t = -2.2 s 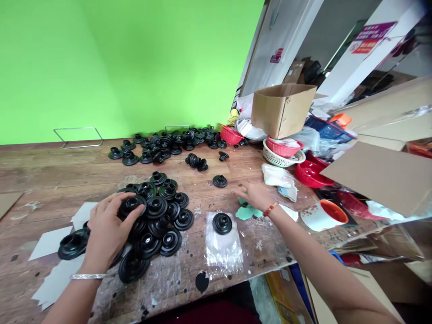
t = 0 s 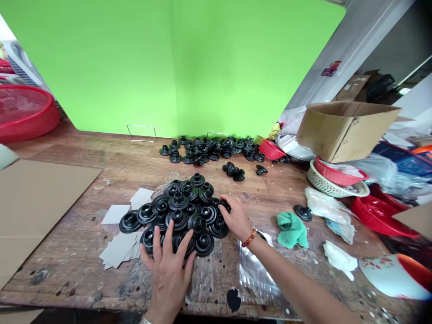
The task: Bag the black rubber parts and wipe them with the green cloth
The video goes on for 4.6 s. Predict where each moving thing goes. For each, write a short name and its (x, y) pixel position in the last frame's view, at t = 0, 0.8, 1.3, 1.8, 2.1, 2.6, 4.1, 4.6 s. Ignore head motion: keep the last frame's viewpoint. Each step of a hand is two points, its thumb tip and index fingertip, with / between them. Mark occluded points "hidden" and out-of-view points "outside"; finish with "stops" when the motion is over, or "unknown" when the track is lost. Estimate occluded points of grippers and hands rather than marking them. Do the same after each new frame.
black rubber disc: (239, 176) (239, 176) (239, 176) (239, 176) (239, 176) (239, 176) (243, 181) (214, 263)
left hand: (192, 249)/(194, 231) (176, 250)/(177, 237) (176, 251)/(178, 239) (177, 250)/(179, 238) (177, 252)/(176, 236) (200, 250)/(197, 239) (207, 273)/(214, 267) (214, 260)/(211, 242)
right hand: (223, 206)/(219, 197) (161, 211)/(168, 192) (226, 195)/(227, 185) (215, 195)/(213, 186) (223, 197)/(217, 199) (216, 233)/(197, 249) (239, 180)/(241, 180) (232, 261)/(225, 240)

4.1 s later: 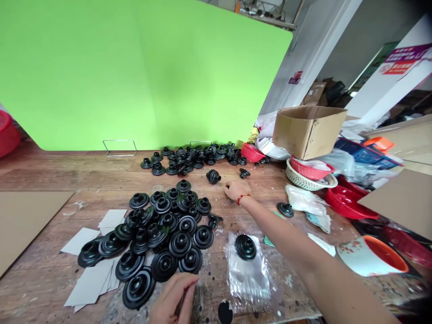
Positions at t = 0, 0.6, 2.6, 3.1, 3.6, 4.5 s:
green cloth: (269, 239) (269, 239) hidden outside outside (250, 227)
black rubber disc: (227, 186) (200, 278) hidden hidden (195, 266) (161, 233)
left hand: (193, 291)/(201, 282) (199, 275)/(197, 256) unknown
right hand: (223, 186)/(226, 185) (216, 273)/(208, 251) unknown

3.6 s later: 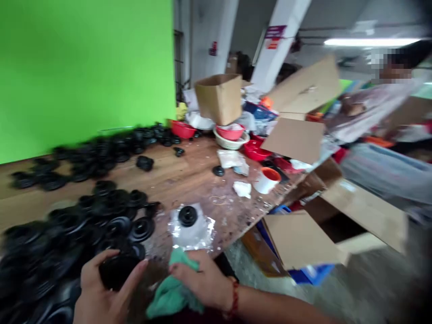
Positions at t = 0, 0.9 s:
green cloth: (172, 290) (186, 200)
black rubber disc: (120, 268) (53, 264)
left hand: (139, 264)/(114, 254) (72, 258)/(55, 243)
right hand: (172, 263)/(182, 277) (159, 177)/(157, 171)

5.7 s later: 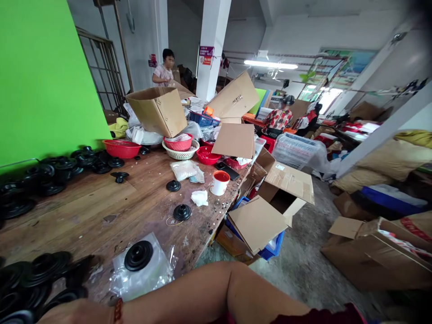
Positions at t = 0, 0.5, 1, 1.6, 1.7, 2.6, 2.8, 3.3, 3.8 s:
green cloth: hidden hidden outside (174, 204) (192, 192) (94, 323) outside outside outside
black rubber disc: (182, 212) (182, 212) (182, 212) (182, 212) (182, 212) (106, 322) outside outside outside
thin rubber band: (173, 220) hidden hidden hidden hidden hidden outside (81, 310) (60, 322)

